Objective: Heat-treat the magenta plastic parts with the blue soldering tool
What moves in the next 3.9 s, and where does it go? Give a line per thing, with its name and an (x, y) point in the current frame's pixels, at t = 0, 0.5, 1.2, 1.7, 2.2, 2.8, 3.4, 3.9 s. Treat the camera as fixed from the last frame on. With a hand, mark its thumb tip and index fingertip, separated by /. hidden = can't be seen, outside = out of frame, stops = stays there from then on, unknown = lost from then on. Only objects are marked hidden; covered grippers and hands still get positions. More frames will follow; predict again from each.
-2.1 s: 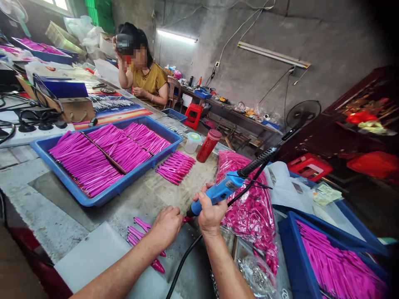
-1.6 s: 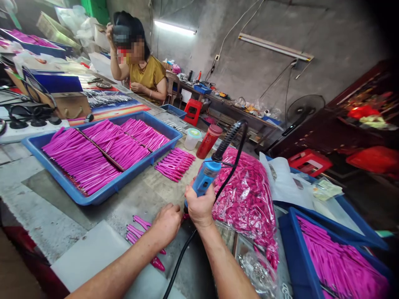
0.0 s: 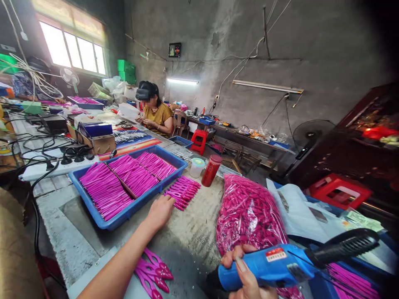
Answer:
blue corded electric tool: (268, 267) (272, 268) (277, 269) (276, 271) (276, 270) (274, 270) (271, 267) (271, 268)
magenta plastic pliers-shaped part: (176, 204) (175, 203) (183, 236) (180, 245) (189, 248) stops
left hand: (172, 206)/(174, 207) (176, 202)/(179, 204) (183, 238)/(181, 240) (180, 247)/(178, 250) (189, 249)/(186, 253) (187, 253)/(188, 255) stops

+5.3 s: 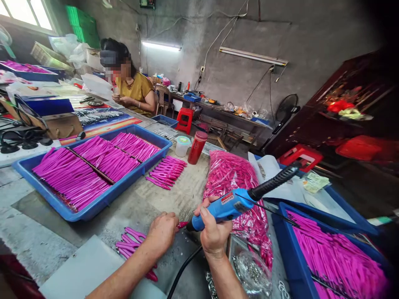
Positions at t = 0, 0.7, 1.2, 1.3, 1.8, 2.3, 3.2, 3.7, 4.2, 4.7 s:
blue corded electric tool: (224, 207) (213, 201) (206, 201) (203, 199) (209, 203) (233, 219) (223, 209) (220, 207) (205, 199) (207, 203)
magenta plastic pliers-shaped part: (178, 226) (177, 227) (177, 227) (176, 227) (178, 226) (181, 233) stops
left hand: (174, 228)/(175, 232) (176, 228)/(176, 231) (176, 226)/(178, 231) (175, 226)/(178, 231) (174, 226)/(177, 231) (179, 232)/(179, 240) stops
right hand: (204, 207)/(211, 201) (193, 203)/(201, 196) (186, 204)/(193, 197) (184, 204)/(189, 199) (188, 206)/(197, 199) (210, 217)/(218, 208) (201, 209)/(209, 204) (198, 208)/(205, 201) (186, 205)/(191, 201) (188, 206)/(193, 201)

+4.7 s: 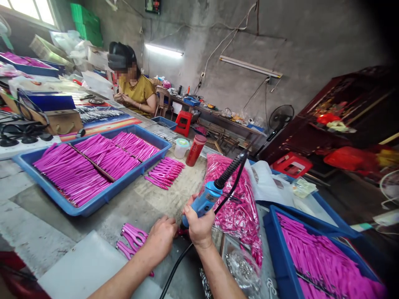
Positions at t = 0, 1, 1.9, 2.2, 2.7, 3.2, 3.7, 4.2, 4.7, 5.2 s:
blue corded electric tool: (204, 202) (262, 251) (267, 261) (264, 260) stops
magenta plastic pliers-shaped part: (178, 232) (178, 220) (180, 224) (180, 223) (177, 233) (174, 249) (183, 236) (177, 233) stops
left hand: (175, 229)/(176, 237) (179, 221)/(180, 227) (180, 227)/(177, 233) (180, 225)/(177, 230) (174, 236)/(177, 240) (167, 255)/(172, 253) (181, 240)/(183, 244) (178, 232)/(177, 238) (178, 231)/(176, 237) (179, 234)/(176, 242)
right hand: (186, 204)/(190, 200) (238, 243)/(243, 235) (248, 254)/(247, 247) (246, 252)/(243, 244) stops

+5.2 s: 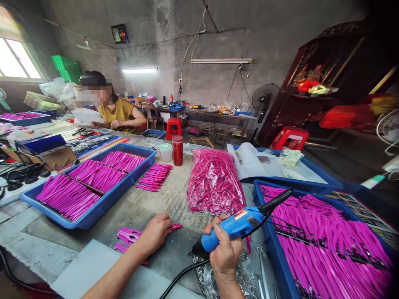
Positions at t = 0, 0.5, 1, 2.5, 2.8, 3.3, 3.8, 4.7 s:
blue corded electric tool: (234, 226) (235, 226) (235, 225) (234, 226) (212, 209) (189, 194) (186, 192) (175, 190)
right hand: (217, 223)/(222, 219) (218, 223)/(221, 218) (218, 222)/(222, 218) (215, 223)/(220, 219) (194, 210)/(202, 205) (173, 198)/(180, 193) (171, 197)/(178, 192) (161, 198)/(165, 195)

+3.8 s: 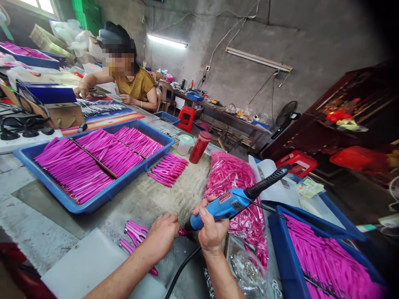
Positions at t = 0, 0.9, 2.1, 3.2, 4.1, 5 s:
blue corded electric tool: (221, 207) (200, 196) (276, 260) (274, 261) (270, 258) (227, 227)
magenta plastic pliers-shaped part: (178, 233) (178, 233) (181, 225) (193, 241) (197, 246) (188, 267)
left hand: (177, 229)/(177, 237) (176, 231)/(180, 236) (185, 226)/(185, 231) (206, 245)/(191, 250) (208, 249)/(191, 259) (207, 259)/(193, 270)
right hand: (202, 207)/(208, 202) (183, 200)/(186, 197) (252, 248)/(254, 242) (254, 249)/(253, 243) (252, 248)/(253, 244) (219, 230)/(226, 220)

